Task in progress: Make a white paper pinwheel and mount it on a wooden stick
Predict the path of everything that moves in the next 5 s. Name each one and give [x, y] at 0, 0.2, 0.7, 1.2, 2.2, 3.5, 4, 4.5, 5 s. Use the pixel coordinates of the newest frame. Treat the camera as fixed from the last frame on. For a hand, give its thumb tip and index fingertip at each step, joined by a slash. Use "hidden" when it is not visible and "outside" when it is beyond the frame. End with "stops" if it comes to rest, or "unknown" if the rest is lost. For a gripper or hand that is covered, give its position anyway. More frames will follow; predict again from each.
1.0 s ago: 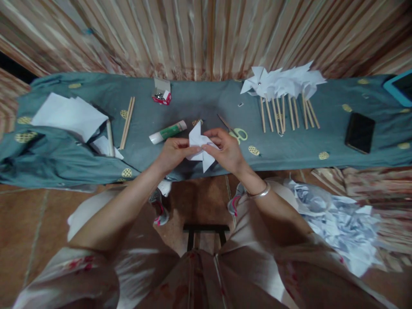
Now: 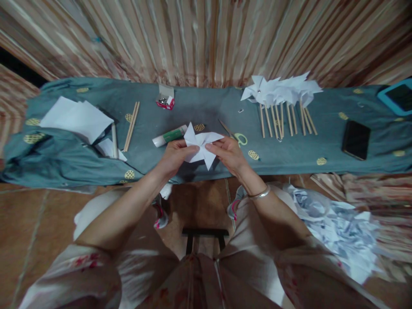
right hand: [205, 145]/[205, 139] [208, 140]/[209, 141] [209, 145]/[205, 141] [212, 143]/[206, 144] [208, 149]/[199, 145] [210, 147]/[203, 135] [204, 140]/[204, 135] [204, 145]/[210, 138] [201, 144]/[209, 135]

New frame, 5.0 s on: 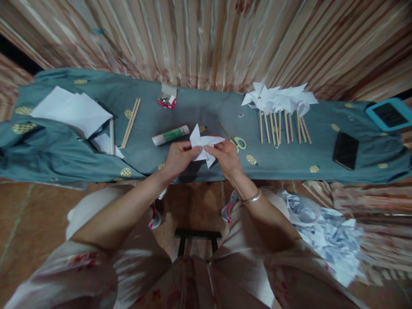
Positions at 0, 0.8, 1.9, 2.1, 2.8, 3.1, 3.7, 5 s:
white paper pinwheel: [203, 146] [205, 148] [196, 138] [194, 136] [130, 101] [108, 96] [104, 103] [113, 104]
left hand: [206, 149]/[204, 150] [207, 150]/[204, 150] [200, 139]/[195, 139] [196, 138]/[193, 138] [134, 107]/[124, 116] [112, 103]/[100, 115] [107, 105]/[108, 108] [115, 105]/[117, 114]
right hand: [202, 146]/[209, 137] [202, 149]/[205, 142] [212, 128]/[208, 129] [220, 125]/[217, 126] [208, 127]/[208, 128] [183, 110]/[179, 109] [166, 100]/[165, 101] [166, 102]/[164, 104]

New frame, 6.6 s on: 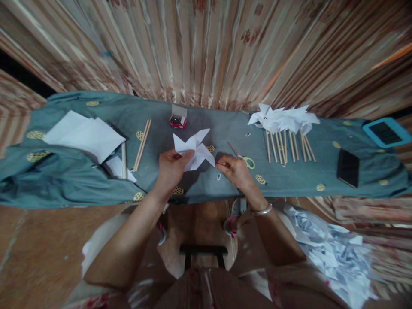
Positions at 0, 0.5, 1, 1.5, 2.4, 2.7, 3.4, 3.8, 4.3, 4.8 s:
white paper pinwheel: [194, 149] [210, 152] [215, 152] stops
metal thumbtack: [216, 166] [221, 158] [218, 154] [220, 155] [218, 155] [216, 156] stops
left hand: [196, 152]/[194, 152] [210, 154]/[212, 153] [218, 154]/[218, 152] [219, 155]/[218, 154] [220, 156]/[216, 154] [221, 157]/[214, 154] [220, 159]/[215, 156] [219, 157]/[215, 157] stops
right hand: [215, 166]/[217, 168] [225, 159]/[222, 158] [219, 156]/[219, 156] [220, 156]/[221, 155] [219, 157]/[220, 157] [218, 158]/[218, 157] [218, 159]/[222, 141] [217, 158]/[225, 143] stops

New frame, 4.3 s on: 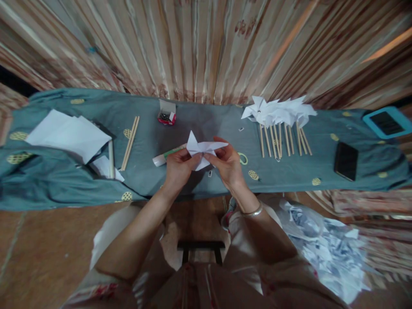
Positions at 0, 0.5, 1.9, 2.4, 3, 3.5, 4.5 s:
white paper pinwheel: [203, 151] [203, 151] [205, 151] [208, 153] [213, 154] [229, 164] [215, 198]
wooden stick: [131, 143] [131, 143] [131, 143] [131, 138] [124, 136] [183, 177] [203, 195]
left hand: [205, 155]/[202, 151] [204, 153]/[202, 150] [155, 139]/[156, 139] [131, 146]/[132, 139] [124, 142]/[124, 136] [185, 178]/[180, 171] [204, 200]/[207, 205]
right hand: [204, 154]/[214, 140] [203, 153]/[212, 142] [205, 153]/[212, 146] [208, 153]/[213, 147] [214, 155]/[219, 147] [231, 168]/[231, 158] [219, 195]/[213, 194]

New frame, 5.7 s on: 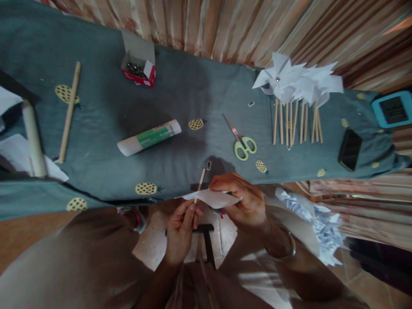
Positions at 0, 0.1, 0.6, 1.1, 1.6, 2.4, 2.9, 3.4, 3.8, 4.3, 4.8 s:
white paper pinwheel: [211, 198] [210, 197] [206, 192] [204, 189] [202, 186] [203, 183] [200, 176] [198, 174] [199, 174] [206, 173] [214, 151]
wooden stick: [195, 202] [195, 201] [195, 202] [194, 202] [194, 201] [194, 204] [192, 221] [192, 242] [196, 237] [198, 248] [201, 225]
left hand: [199, 202]/[202, 205] [199, 202]/[202, 203] [199, 203]/[200, 200] [199, 201]/[203, 200] [198, 201]/[202, 201] [200, 202]/[203, 208] [203, 207]/[203, 206] [206, 223]/[202, 206] [207, 215]/[203, 206] [207, 231]/[200, 213] [210, 212]/[200, 196]
right hand: [216, 193]/[209, 193] [215, 192]/[209, 191] [214, 187]/[206, 188] [213, 182]/[205, 183] [210, 180]/[203, 180] [210, 179]/[205, 176] [201, 174]/[202, 170] [200, 171]/[204, 166] [195, 172]/[207, 166] [198, 171]/[210, 165] [204, 148]/[214, 145]

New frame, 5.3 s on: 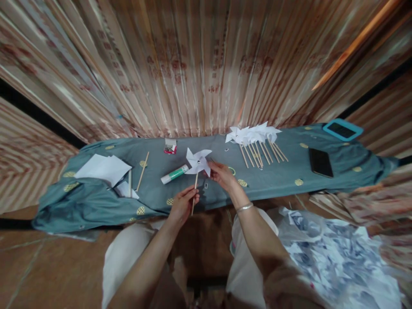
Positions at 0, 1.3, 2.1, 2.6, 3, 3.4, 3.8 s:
white paper pinwheel: [198, 160] [200, 158] [199, 158] [208, 161] [206, 161] stops
metal thumbtack: [198, 160] [200, 158] [199, 158] [208, 161] [206, 161] stops
right hand: [205, 162]/[208, 166] [199, 167]/[204, 173] [210, 165]/[211, 172] [215, 159]/[218, 164] [213, 161]/[216, 164] [211, 165]/[214, 167] [207, 166]/[210, 171]

